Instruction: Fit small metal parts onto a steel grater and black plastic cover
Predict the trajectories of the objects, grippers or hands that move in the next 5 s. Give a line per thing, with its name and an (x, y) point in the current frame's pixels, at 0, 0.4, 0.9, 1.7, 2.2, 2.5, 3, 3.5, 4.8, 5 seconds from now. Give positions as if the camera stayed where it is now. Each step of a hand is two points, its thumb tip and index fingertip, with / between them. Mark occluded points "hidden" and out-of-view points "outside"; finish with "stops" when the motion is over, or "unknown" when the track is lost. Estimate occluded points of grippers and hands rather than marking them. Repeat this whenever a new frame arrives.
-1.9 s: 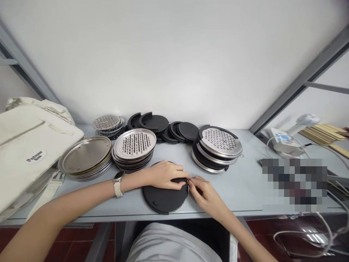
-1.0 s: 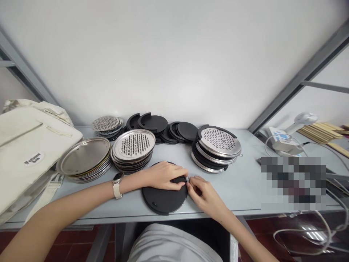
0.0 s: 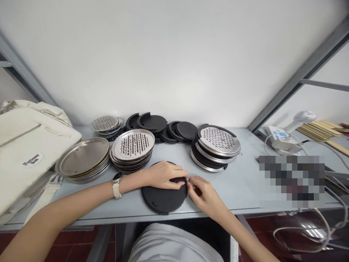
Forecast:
small metal wire loop: (188, 179) (187, 179) (188, 179) (188, 179) (188, 179) (188, 180) (190, 180) (190, 171) (187, 174) (187, 174)
left hand: (182, 183)/(184, 181) (182, 183)/(186, 179) (181, 183)/(184, 179) (182, 184)/(183, 180) (182, 184)/(181, 181) (183, 184)/(183, 181) (182, 178)/(187, 178) (183, 176)/(179, 173) (182, 178)/(179, 178) (182, 178)/(178, 178)
right hand: (189, 183)/(195, 194) (188, 183)/(196, 195) (189, 184)/(196, 194) (189, 186)/(194, 193) (189, 186)/(193, 193) (189, 186)/(193, 193) (190, 184)/(194, 193) (192, 177)/(196, 186) (189, 180)/(193, 188) (189, 181)/(194, 188)

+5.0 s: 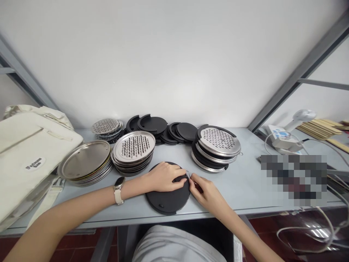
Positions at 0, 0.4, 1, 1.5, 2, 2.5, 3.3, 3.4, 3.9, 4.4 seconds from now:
left hand: (183, 179)/(179, 179) (184, 180)/(180, 179) (185, 180)/(180, 180) (185, 181)/(181, 180) (184, 181)/(181, 180) (185, 181)/(187, 177) (185, 181)/(193, 173) (185, 182)/(194, 173) (184, 181)/(190, 176) (185, 182)/(191, 176)
right hand: (190, 182)/(196, 189) (191, 182)/(196, 189) (191, 182)/(197, 189) (192, 182)/(197, 189) (192, 181)/(193, 188) (191, 182)/(190, 188) (191, 182)/(189, 185) (192, 182)/(189, 184) (192, 181)/(190, 185) (191, 182)/(192, 188)

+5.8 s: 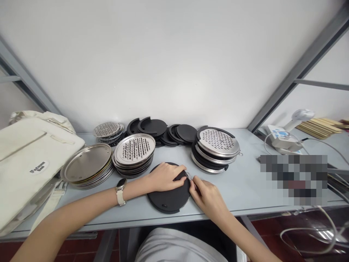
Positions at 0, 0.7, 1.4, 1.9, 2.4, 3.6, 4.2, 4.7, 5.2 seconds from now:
small metal wire loop: (189, 176) (187, 173) (187, 174) (188, 174) (188, 175) (187, 173) (188, 172) (194, 171) (191, 172)
left hand: (184, 178)/(185, 171) (184, 178)/(185, 171) (184, 178)/(185, 173) (184, 179)/(186, 173) (184, 179)/(187, 174) (184, 179)/(185, 174) (183, 175)/(183, 168) (180, 169)/(175, 168) (184, 180)/(181, 180)
right hand: (192, 183)/(193, 191) (192, 179)/(191, 185) (191, 179)/(193, 186) (190, 180)/(194, 187) (190, 181)/(196, 188) (189, 178)/(196, 186) (189, 181)/(195, 188) (196, 173)/(197, 178) (192, 173)/(199, 183)

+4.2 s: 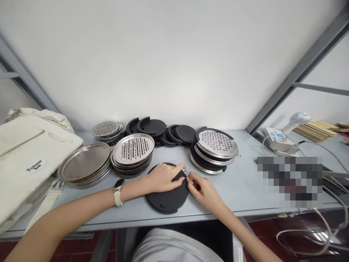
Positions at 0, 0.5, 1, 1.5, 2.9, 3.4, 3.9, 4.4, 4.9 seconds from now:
left hand: (181, 175)/(181, 169) (179, 170)/(173, 169) (183, 181)/(179, 180) (184, 180)/(189, 171) (185, 182)/(195, 166) (185, 182)/(194, 173) (185, 182)/(194, 175) (184, 182)/(191, 177) (184, 182)/(192, 179)
right hand: (187, 181)/(194, 189) (194, 174)/(195, 179) (190, 174)/(198, 183) (188, 176)/(188, 183) (189, 177)/(191, 186) (189, 177)/(190, 186) (189, 179)/(189, 186) (188, 178)/(191, 190) (189, 178)/(190, 191)

